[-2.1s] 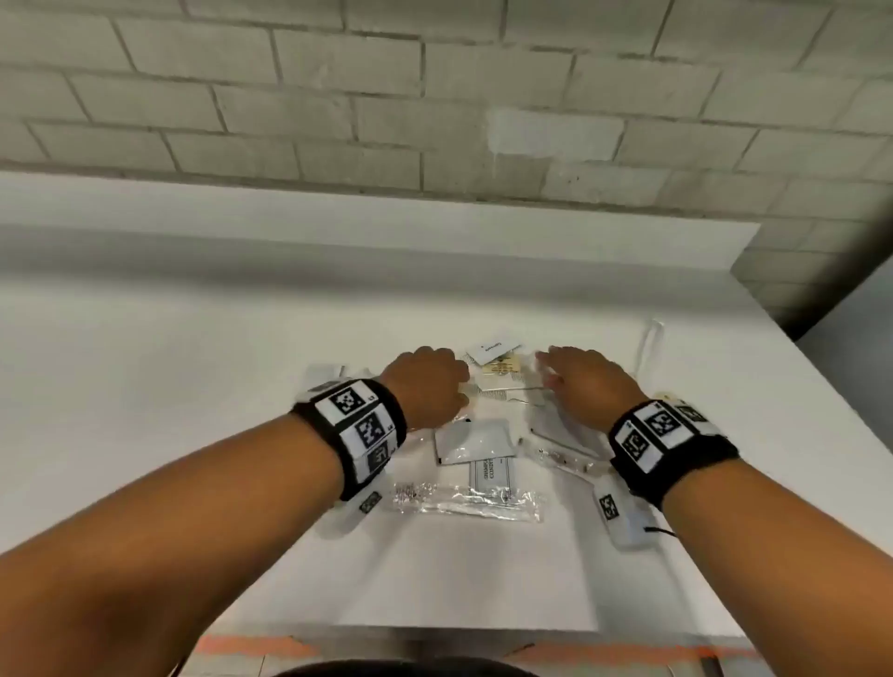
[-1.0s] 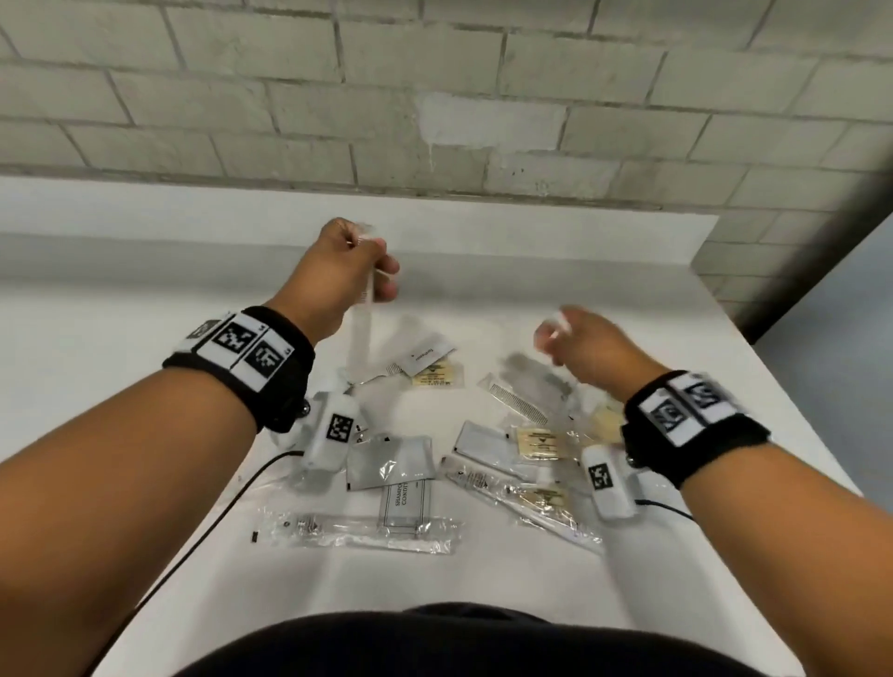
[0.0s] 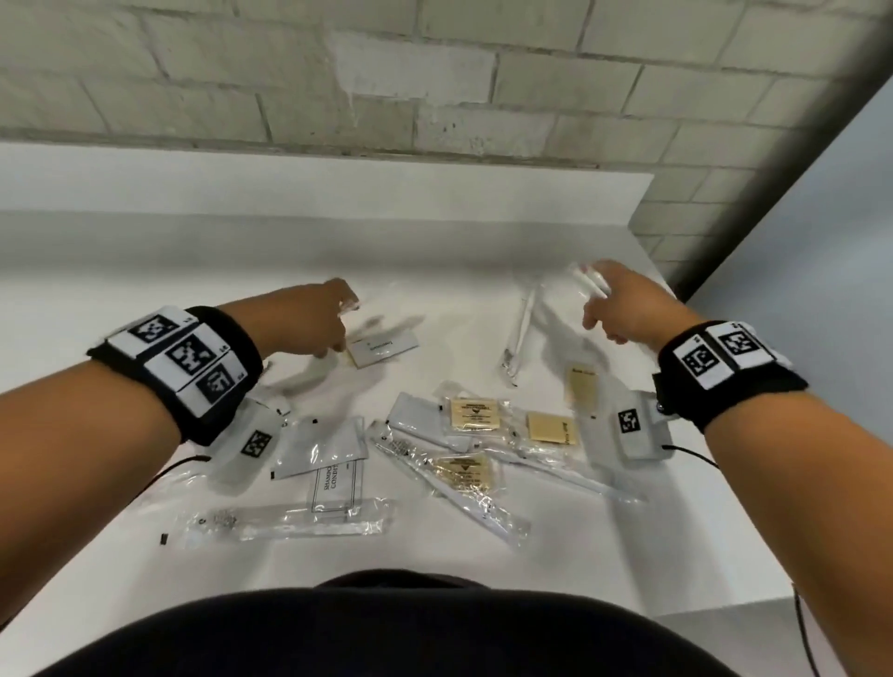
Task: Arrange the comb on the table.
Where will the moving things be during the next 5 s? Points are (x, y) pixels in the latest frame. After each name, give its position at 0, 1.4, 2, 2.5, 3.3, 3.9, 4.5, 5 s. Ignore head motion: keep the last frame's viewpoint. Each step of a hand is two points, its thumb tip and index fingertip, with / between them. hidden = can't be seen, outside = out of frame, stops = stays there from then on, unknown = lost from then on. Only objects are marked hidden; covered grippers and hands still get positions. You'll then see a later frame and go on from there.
white comb in clear wrapper: hidden (289, 351) (167, 269) (181, 265) (158, 252) (127, 239) (127, 237) (127, 221)
white comb in clear wrapper: (346, 302) (310, 289) (197, 202) (239, 260) (239, 260) (141, 229) (88, 207) (65, 183)
white comb in clear wrapper: hidden (425, 282) (238, 251) (259, 271) (255, 271) hidden hidden (248, 265)
white comb in clear wrapper: hidden (441, 288) (239, 241) hidden hidden hidden (253, 220) hidden
white comb in clear wrapper: hidden (463, 277) (250, 218) hidden hidden (284, 226) stops
left hand: (341, 330)/(355, 314) (317, 304)/(329, 290) (194, 222)/(189, 187) (205, 298)/(200, 250) (164, 284)/(178, 244) (141, 267)/(149, 229) (133, 252)/(146, 221) (151, 270)/(177, 245)
right hand: (591, 310)/(580, 275) (417, 274)/(427, 277) (216, 220)/(231, 209) (256, 224)/(282, 226) (231, 246)/(246, 248) (173, 266)/(181, 236) (162, 250)/(172, 216) (253, 269)/(248, 264)

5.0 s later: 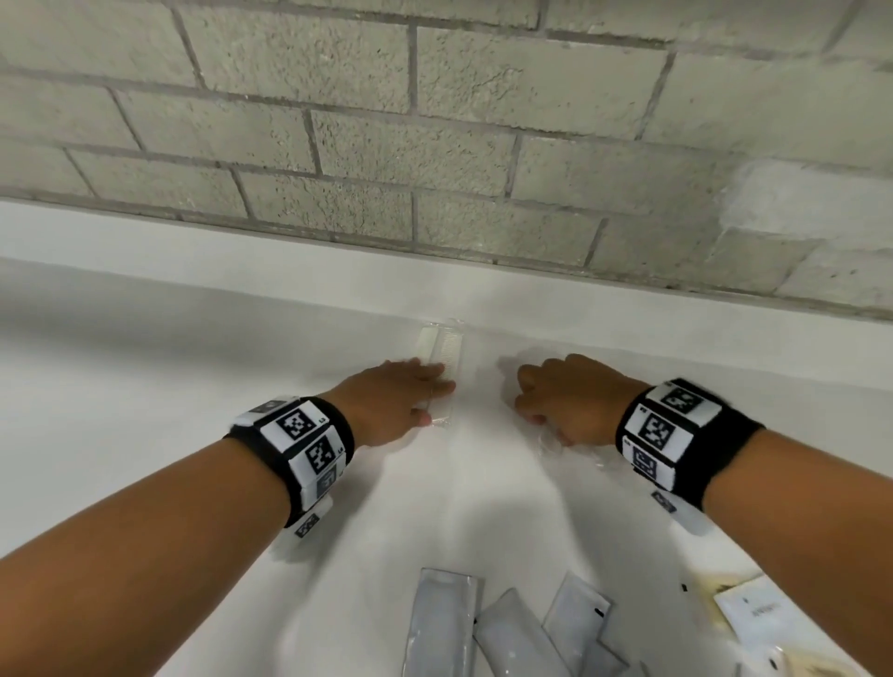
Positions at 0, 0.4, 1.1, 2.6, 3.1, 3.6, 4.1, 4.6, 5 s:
white comb in clear wrapper: (544, 419) (487, 392) (476, 378) (473, 361) stops
white comb in clear wrapper: hidden hidden hidden (552, 396) (516, 373) (505, 381) stops
white comb in clear wrapper: (605, 382) (605, 382) (605, 382) (605, 382) (605, 382) (605, 382) (620, 419) (621, 412) (582, 409)
left hand: (434, 407)/(455, 373) (432, 388)/(447, 351) (419, 380)/(435, 346) (470, 406)/(477, 394) (469, 405)/(481, 387) (479, 412)/(487, 378) (499, 410)/(506, 374) (505, 425)/(517, 395) (519, 421)/(525, 392)
right hand: (553, 427)/(543, 417) (515, 416)/(500, 409) (476, 412)/(472, 372) (559, 434)/(589, 407) (513, 397)/(532, 381) (501, 419)/(507, 374) (583, 391)/(602, 375) (615, 444)/(642, 438) (574, 380)/(593, 392)

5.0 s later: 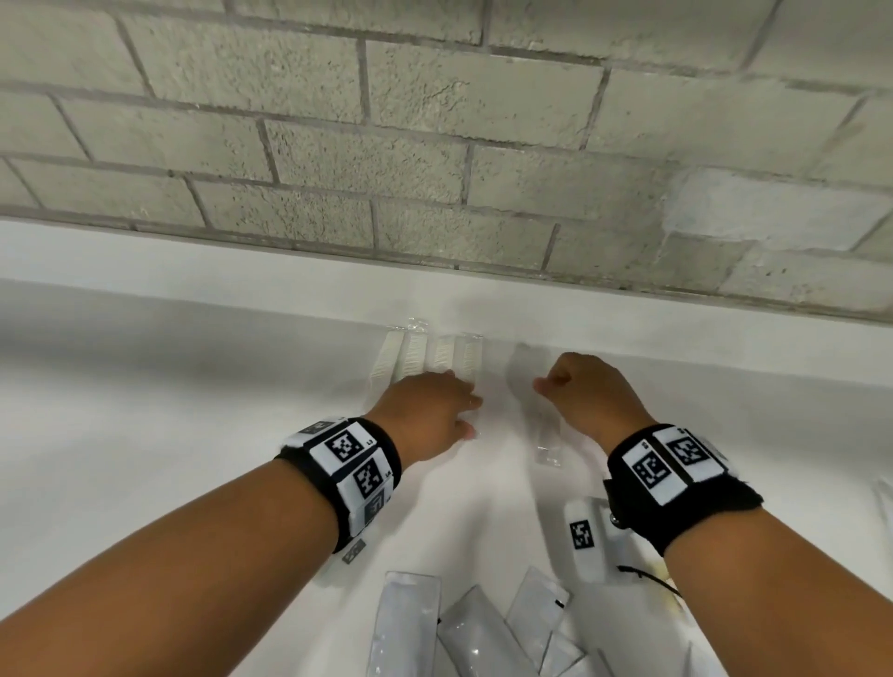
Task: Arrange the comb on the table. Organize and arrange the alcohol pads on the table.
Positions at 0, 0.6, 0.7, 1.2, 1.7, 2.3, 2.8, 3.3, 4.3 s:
white comb in clear wrapper: (541, 408) (500, 399) (499, 396) (498, 395) stops
bunch of white sachets: (481, 634) (481, 634) (481, 634) (481, 634) (481, 634) (481, 634) (523, 641) (620, 604) outside
left hand: (481, 422)/(488, 393) (473, 423)/(482, 395) (471, 423)/(482, 395) (466, 403)/(473, 375) (434, 400)/(439, 371) (417, 426)/(423, 385) outside/(477, 634) outside outside/(714, 675)
right hand: (534, 380)/(552, 391) (508, 427)/(505, 387) (504, 422)/(506, 385) (505, 415)/(504, 379) (502, 418)/(503, 385) (553, 427)/(541, 399) outside outside outside

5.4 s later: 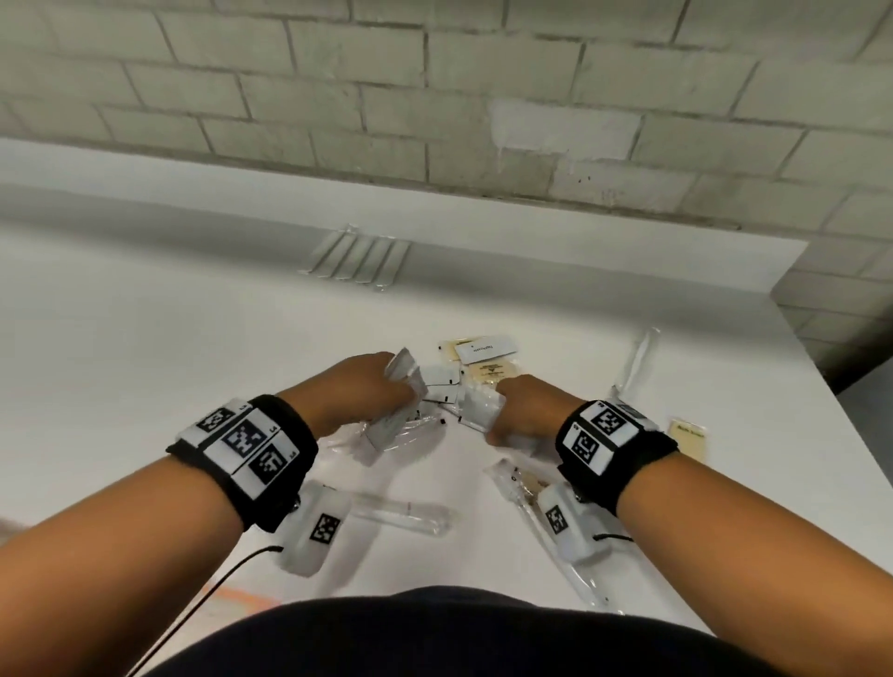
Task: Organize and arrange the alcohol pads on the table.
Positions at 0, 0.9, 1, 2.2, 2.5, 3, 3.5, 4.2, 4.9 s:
bunch of white sachets: (480, 408) (433, 308) (433, 308) (450, 312) (433, 304) (406, 288) (414, 290) (447, 308) (417, 293)
left hand: (416, 395)/(407, 400) (384, 246)/(430, 265) (395, 243)/(443, 271) (442, 310)/(459, 294) (427, 294)/(439, 282) (413, 257)/(434, 264) (418, 289)/(417, 271) (425, 302)/(438, 299) (413, 286)/(417, 276)
right hand: (493, 442)/(495, 403) (395, 302)/(403, 296) (398, 282)/(406, 300) (455, 281)/(462, 226) (489, 284)/(519, 269) (511, 274)/(483, 257) (523, 284)/(520, 287) (445, 303)/(441, 278) (510, 351)/(507, 340)

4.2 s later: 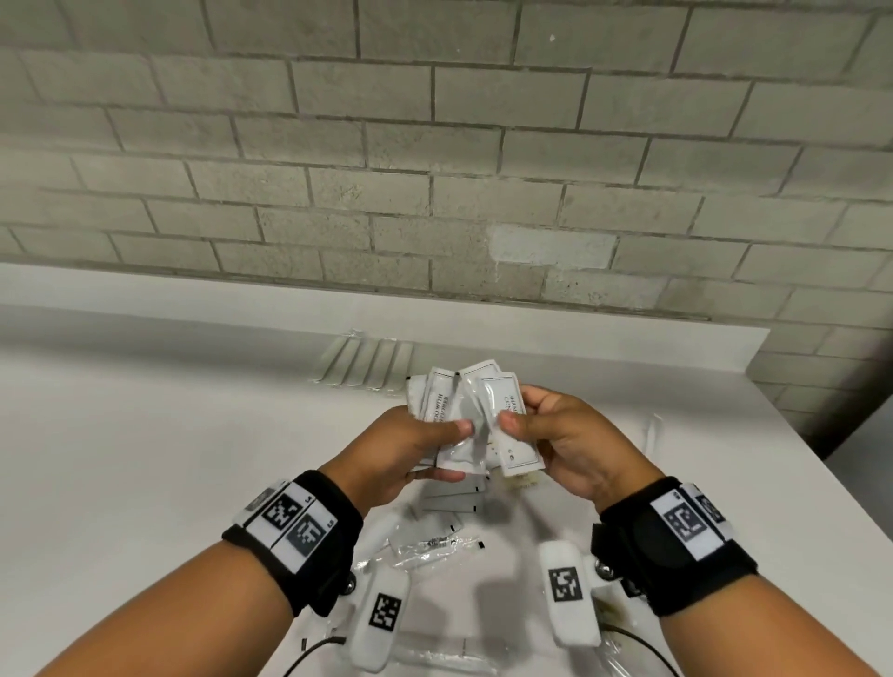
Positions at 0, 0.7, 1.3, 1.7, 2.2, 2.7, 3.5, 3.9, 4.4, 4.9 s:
bunch of white sachets: (474, 419) (444, 405) (477, 429) (476, 438) (486, 429) (524, 452) (513, 405) (483, 400) (429, 401) (466, 432)
left hand: (470, 425)/(477, 418) (455, 409)/(455, 397) (459, 435)/(457, 410) (470, 438)/(477, 421) (472, 469)/(482, 435) (439, 387)/(456, 428) (447, 426)/(463, 410) (459, 401)/(453, 397) (455, 398)/(468, 398) (490, 429)/(501, 424)
right hand: (494, 428)/(479, 398) (547, 463)/(544, 453) (515, 432)/(502, 412) (491, 471)/(492, 436) (500, 432)/(492, 409) (507, 466)/(504, 422) (506, 412)/(492, 388) (471, 391)/(481, 372) (415, 452)/(446, 326) (450, 490)/(435, 358)

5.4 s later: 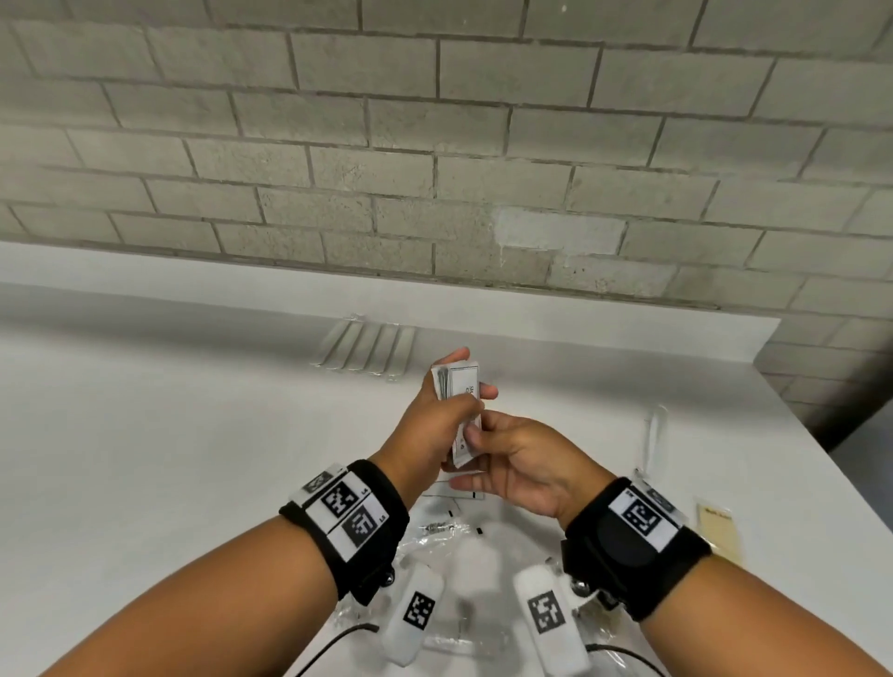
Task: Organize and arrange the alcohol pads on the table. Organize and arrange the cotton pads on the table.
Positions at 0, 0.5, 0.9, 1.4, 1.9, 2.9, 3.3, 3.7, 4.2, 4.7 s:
bunch of white sachets: (459, 410) (428, 394) (433, 417) (438, 405) (437, 415) (458, 332) stops
left hand: (479, 403)/(471, 350) (422, 406)/(425, 375) (422, 413)/(420, 405) (427, 431)/(428, 405) (423, 434)/(425, 408) (448, 341)/(452, 321) (449, 336)/(455, 318) (446, 340)/(449, 316) (463, 431)/(461, 414) (445, 474)/(442, 464)
right hand: (460, 432)/(446, 427) (445, 402)/(434, 386) (441, 421)/(438, 413) (438, 426)/(437, 390) (459, 431)/(448, 417) (468, 339)/(468, 329) (471, 337)/(470, 329) (471, 341)/(472, 327) (511, 438)/(497, 426) (529, 460)/(524, 448)

